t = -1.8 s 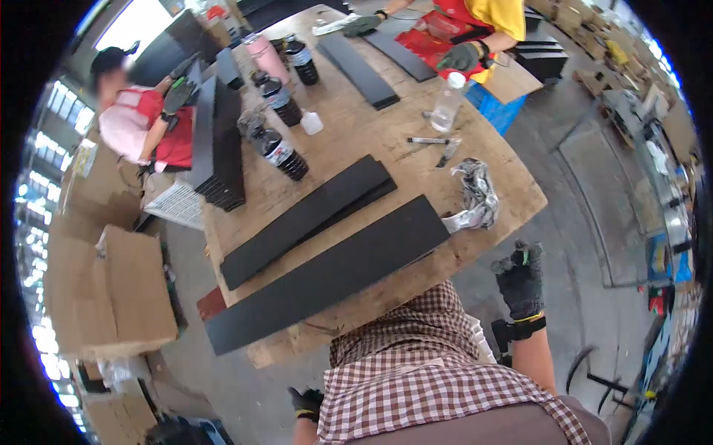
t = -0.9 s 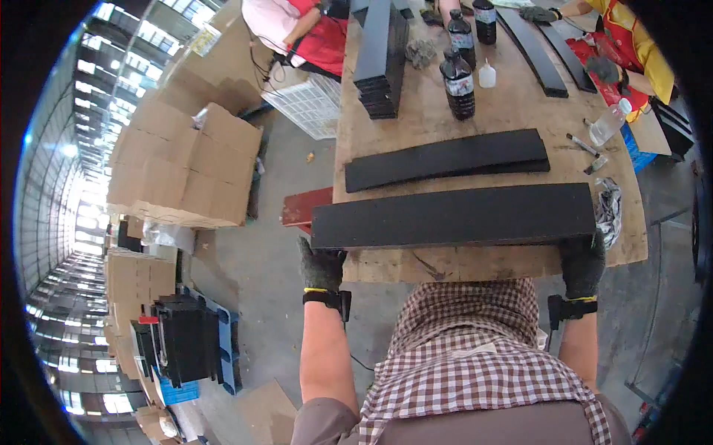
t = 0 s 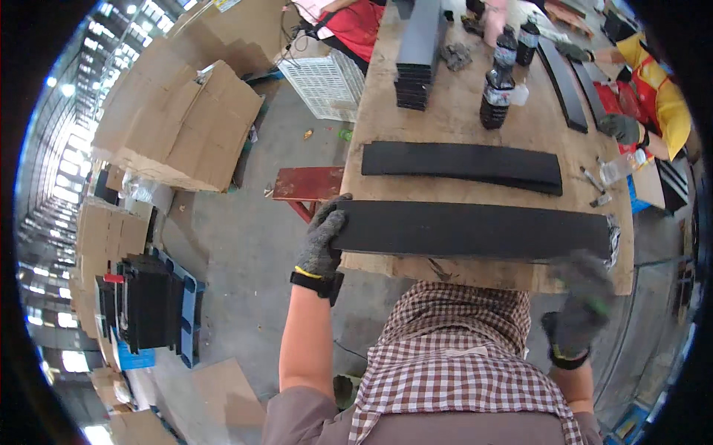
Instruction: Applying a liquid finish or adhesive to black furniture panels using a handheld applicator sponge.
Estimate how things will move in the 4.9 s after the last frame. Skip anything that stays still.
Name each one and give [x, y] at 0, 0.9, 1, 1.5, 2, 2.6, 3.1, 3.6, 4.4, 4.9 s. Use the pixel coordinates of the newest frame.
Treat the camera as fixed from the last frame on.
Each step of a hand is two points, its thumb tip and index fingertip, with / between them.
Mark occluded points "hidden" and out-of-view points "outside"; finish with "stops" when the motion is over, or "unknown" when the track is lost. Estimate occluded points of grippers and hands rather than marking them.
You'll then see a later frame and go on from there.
green applicator sponge: [599, 305] [377, 279] [366, 281] [570, 289] [612, 276] [626, 230] [611, 196] [434, 164] [588, 188] [542, 178]
left hand: [340, 213]/[344, 196] [352, 212]/[354, 193] [345, 213]/[346, 193] [334, 212]/[325, 184] [482, 278]/[472, 200] [468, 266]/[471, 203] [474, 295]/[478, 250] [476, 297]/[484, 257] [479, 301]/[489, 257] [479, 298]/[490, 256]
right hand: [569, 296]/[575, 267] [371, 272]/[362, 251] [372, 272]/[364, 251] [551, 266]/[560, 257] [600, 261]/[607, 254] [609, 233]/[609, 222] [599, 203]/[606, 200] [418, 195]/[437, 171] [573, 199]/[581, 194] [526, 192]/[537, 186]

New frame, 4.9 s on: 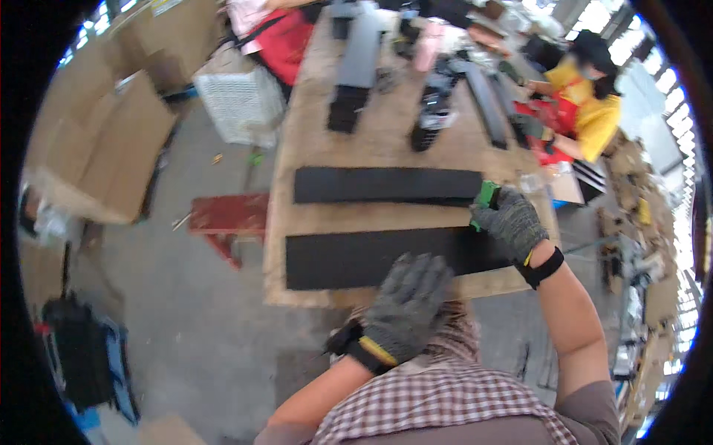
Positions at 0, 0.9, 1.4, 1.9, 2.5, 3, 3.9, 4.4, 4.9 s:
green applicator sponge: [486, 197] [267, 266] [388, 228] [543, 276] [575, 260] [559, 243] [459, 306] [521, 289] [567, 264]
long black panel: [408, 248] [408, 248] [408, 248] [413, 250] [416, 252] [401, 262] [411, 259] stops
left hand: [442, 315]/[449, 275] [434, 309]/[439, 272] [425, 314]/[429, 282] [286, 280]/[270, 263] [279, 277]/[255, 254] [290, 269]/[268, 245] [304, 248]/[285, 215] [414, 304]/[406, 242] [423, 305]/[420, 239]
right hand: [473, 210]/[480, 204] [269, 270]/[281, 257] [387, 251]/[403, 233] [539, 273]/[536, 267] [570, 258]/[562, 246] [537, 239]/[539, 223] [423, 301]/[416, 282] [501, 277]/[512, 259] [548, 256]/[555, 247]

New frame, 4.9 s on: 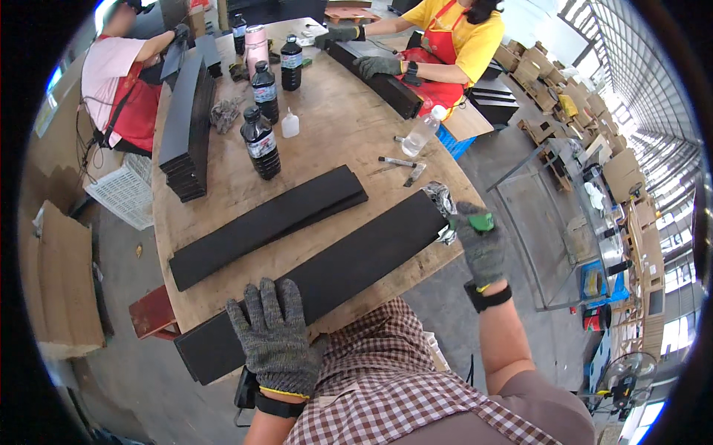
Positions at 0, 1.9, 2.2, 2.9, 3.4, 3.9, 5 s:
green applicator sponge: [480, 222] [160, 300] [174, 293] [192, 371] [176, 294] [214, 282] [402, 161]
left hand: [325, 340]/[282, 285] [331, 327]/[319, 303] [338, 322]/[323, 293] [338, 326]/[328, 296] [333, 315]/[311, 289] [340, 333]/[321, 298] [316, 342]/[299, 311]
right hand: [452, 224]/[457, 210] [170, 327]/[176, 304] [181, 317]/[186, 299] [196, 372]/[201, 354] [184, 316]/[186, 298] [220, 306]/[229, 284] [402, 181]/[408, 175]

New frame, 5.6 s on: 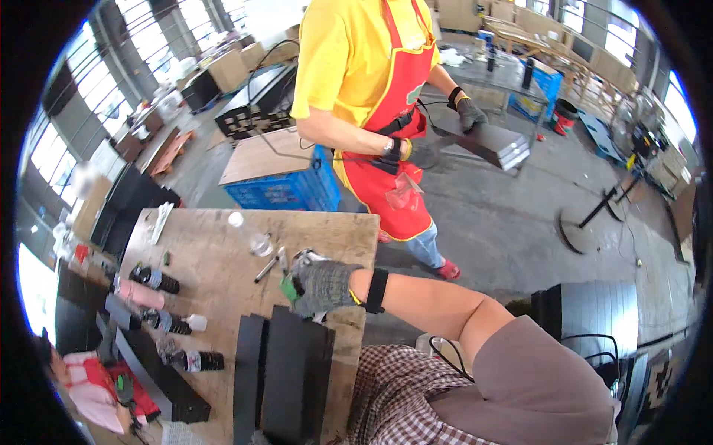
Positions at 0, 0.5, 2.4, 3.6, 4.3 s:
green applicator sponge: [291, 288] [294, 319] [279, 360] [287, 279] [347, 314]
long black panel: [295, 392] [263, 378] [247, 386] stops
left hand: [311, 442]/[258, 430] outside outside [342, 432]/[290, 430] [343, 431]/[291, 429]
right hand: [302, 308]/[307, 296] [300, 339]/[309, 330] [273, 376]/[271, 369] [285, 300]/[279, 291] [325, 332]/[318, 318]

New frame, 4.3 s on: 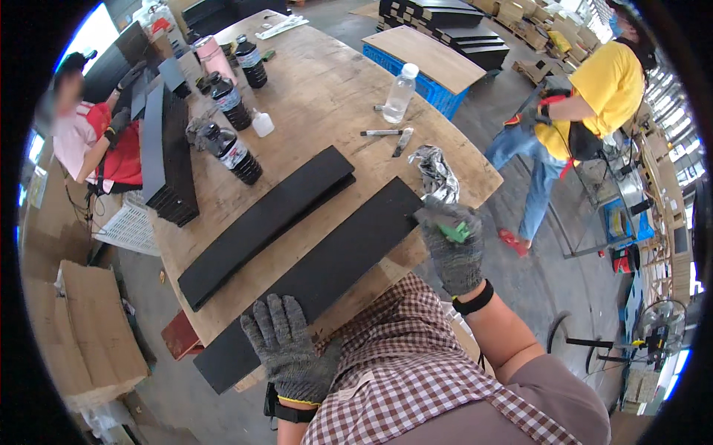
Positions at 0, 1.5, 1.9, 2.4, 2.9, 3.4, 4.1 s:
green applicator sponge: [455, 231] [293, 379] [350, 245] [206, 389] [195, 369] [188, 314] [301, 221]
left hand: [331, 335]/[288, 299] [215, 348]/[199, 330] [259, 350]/[217, 331] [323, 328]/[279, 304] [318, 329]/[275, 306] [323, 339]/[278, 310] [322, 351]/[265, 324]
right hand: [417, 229]/[424, 212] [282, 374]/[265, 363] [334, 278]/[322, 250] [213, 391]/[208, 379] [200, 366]/[198, 355] [206, 331]/[204, 312] [307, 236]/[309, 218]

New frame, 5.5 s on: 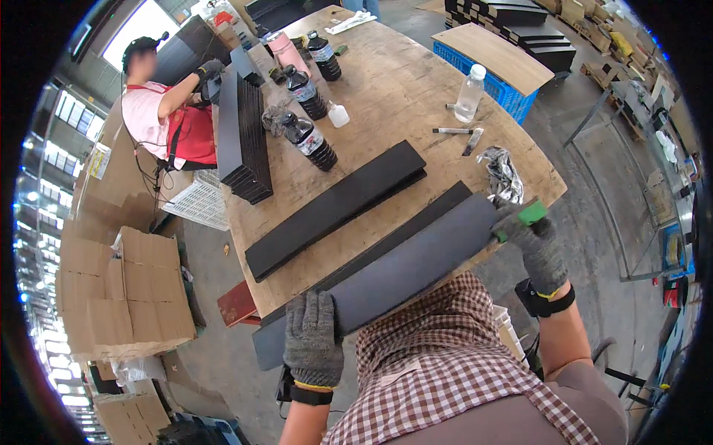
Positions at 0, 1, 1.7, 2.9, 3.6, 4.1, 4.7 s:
green applicator sponge: [528, 215] [349, 256] [438, 176] [487, 264] [315, 361] [375, 340] [266, 355]
left hand: [334, 326]/[327, 297] [376, 320]/[338, 268] [378, 321]/[331, 269] [381, 317]/[334, 265] [281, 329]/[261, 307] [282, 326]/[251, 302] [381, 325]/[342, 296]
right hand: [509, 224]/[504, 211] [353, 264]/[360, 253] [439, 189]/[449, 180] [452, 258]/[452, 238] [318, 357]/[294, 346] [372, 335]/[345, 327] [271, 354]/[269, 343]

